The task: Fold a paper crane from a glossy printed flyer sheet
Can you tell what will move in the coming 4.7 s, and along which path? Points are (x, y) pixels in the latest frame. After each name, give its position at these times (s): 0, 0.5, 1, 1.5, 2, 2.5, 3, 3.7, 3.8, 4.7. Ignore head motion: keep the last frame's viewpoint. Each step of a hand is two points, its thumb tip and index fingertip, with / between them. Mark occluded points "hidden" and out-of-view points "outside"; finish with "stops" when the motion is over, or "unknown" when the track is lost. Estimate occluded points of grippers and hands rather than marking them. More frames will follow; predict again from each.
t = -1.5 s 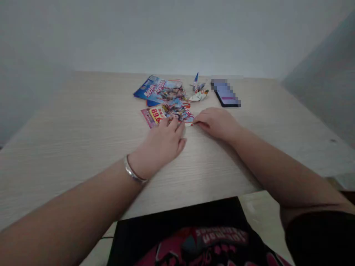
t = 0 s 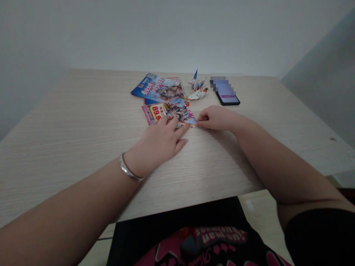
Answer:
right hand: (196, 125)/(201, 128) (200, 127)/(204, 131) (200, 129)/(198, 129) (198, 131)/(198, 130) (196, 131)/(198, 130) (198, 121)/(194, 120) (202, 121)/(196, 123) (204, 122)/(198, 123) (204, 123)/(198, 124) (204, 125)/(198, 128)

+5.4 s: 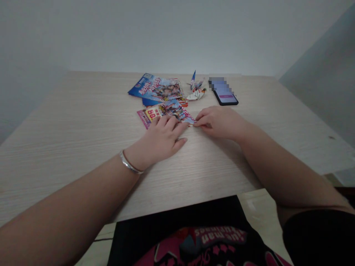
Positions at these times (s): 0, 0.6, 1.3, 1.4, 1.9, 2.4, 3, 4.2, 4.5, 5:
colorful glossy flyer sheet: (165, 115) (167, 111) (167, 112) (168, 112) (170, 112) (168, 112) (165, 111) (176, 113) (158, 112) (179, 116)
left hand: (186, 139)/(187, 123) (185, 139)/(188, 124) (172, 134)/(164, 135) (167, 132)/(158, 137) (164, 123)/(157, 112) (172, 127)/(175, 126) (180, 124)/(176, 126) (175, 122)/(173, 124) (178, 125)/(176, 128) (172, 125)/(172, 128)
right hand: (200, 126)/(192, 127) (199, 126)/(198, 128) (201, 126)/(198, 130) (201, 126)/(198, 129) (199, 127)/(199, 129) (194, 127)/(190, 125) (188, 124)/(185, 124) (193, 121)/(191, 121) (186, 126)/(186, 129) (200, 120)/(203, 122)

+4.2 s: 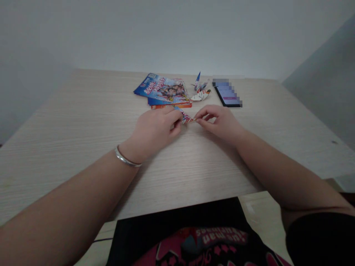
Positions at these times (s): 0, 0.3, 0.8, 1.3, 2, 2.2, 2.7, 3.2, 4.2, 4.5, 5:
colorful glossy flyer sheet: (180, 112) (163, 111) (183, 116) (185, 114) (185, 118) (185, 119) (189, 118) (190, 111) (187, 118) (186, 119) (180, 121)
left hand: (178, 122)/(177, 123) (181, 124)/(180, 127) (176, 125)/(176, 128) (183, 127)/(181, 130) (176, 128)/(175, 130) (174, 129)/(173, 130) (171, 128)/(169, 130) (171, 121)/(173, 120) (178, 133)/(179, 118) (176, 133)/(179, 119) (170, 127)/(171, 119)
right hand: (197, 121)/(194, 121) (189, 125)/(189, 129) (203, 121)/(207, 123) (192, 126)/(193, 127) (207, 116)/(214, 115) (207, 118)/(214, 116) (213, 112)/(222, 111) (199, 133)/(199, 134) (205, 131)/(190, 125) (206, 129)/(198, 128) (207, 131)/(193, 124)

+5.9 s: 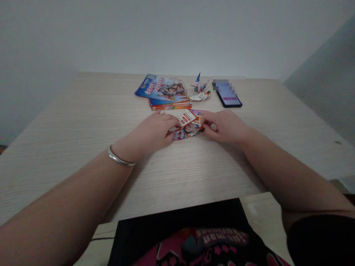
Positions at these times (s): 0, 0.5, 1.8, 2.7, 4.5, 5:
colorful glossy flyer sheet: (185, 124) (193, 125) (197, 130) (196, 135) (195, 134) (194, 123)
left hand: (176, 131)/(180, 128) (183, 133)/(182, 134) (182, 146)/(187, 140) (187, 153)/(192, 139) unknown
right hand: (203, 127)/(202, 128) (203, 123)/(206, 125) (201, 130)/(202, 131) (198, 133)/(200, 132) (198, 132)/(200, 133) (193, 126)/(193, 127)

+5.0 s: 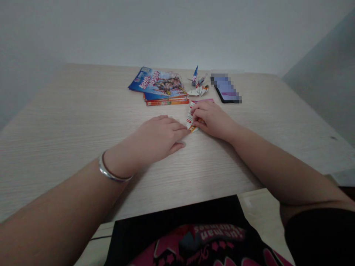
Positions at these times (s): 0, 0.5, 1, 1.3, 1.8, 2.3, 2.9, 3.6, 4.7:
colorful glossy flyer sheet: (194, 119) (197, 116) stops
left hand: (183, 144)/(188, 135) (187, 147)/(189, 136) (191, 148)/(191, 136) (193, 149)/(196, 132) (193, 148)/(196, 133) (193, 147)/(197, 132) (192, 146)/(197, 132) (188, 150)/(191, 135) unknown
right hand: (193, 123)/(193, 124) (194, 122)/(194, 114) (201, 115)/(197, 105) (203, 113)/(201, 109) (204, 113)/(203, 113) (196, 125)/(204, 119) (215, 119)/(223, 119) (203, 124)/(206, 122) (203, 125)/(206, 123)

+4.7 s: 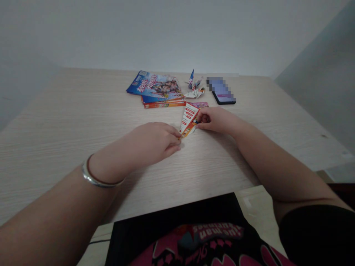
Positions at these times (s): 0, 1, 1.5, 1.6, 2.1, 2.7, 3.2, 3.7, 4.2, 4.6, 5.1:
colorful glossy flyer sheet: (192, 118) (185, 118) (188, 124) (189, 124) (188, 115) (188, 112) (179, 127) stops
right hand: (196, 128)/(199, 125) (189, 129)/(185, 129) (183, 126)/(181, 126) (184, 126)/(182, 126) (203, 115)/(199, 116) (202, 109)/(198, 104) (183, 122)/(181, 127) (183, 127)/(182, 129) (190, 124)/(187, 126) (189, 126)/(187, 128) (190, 127)/(188, 129)

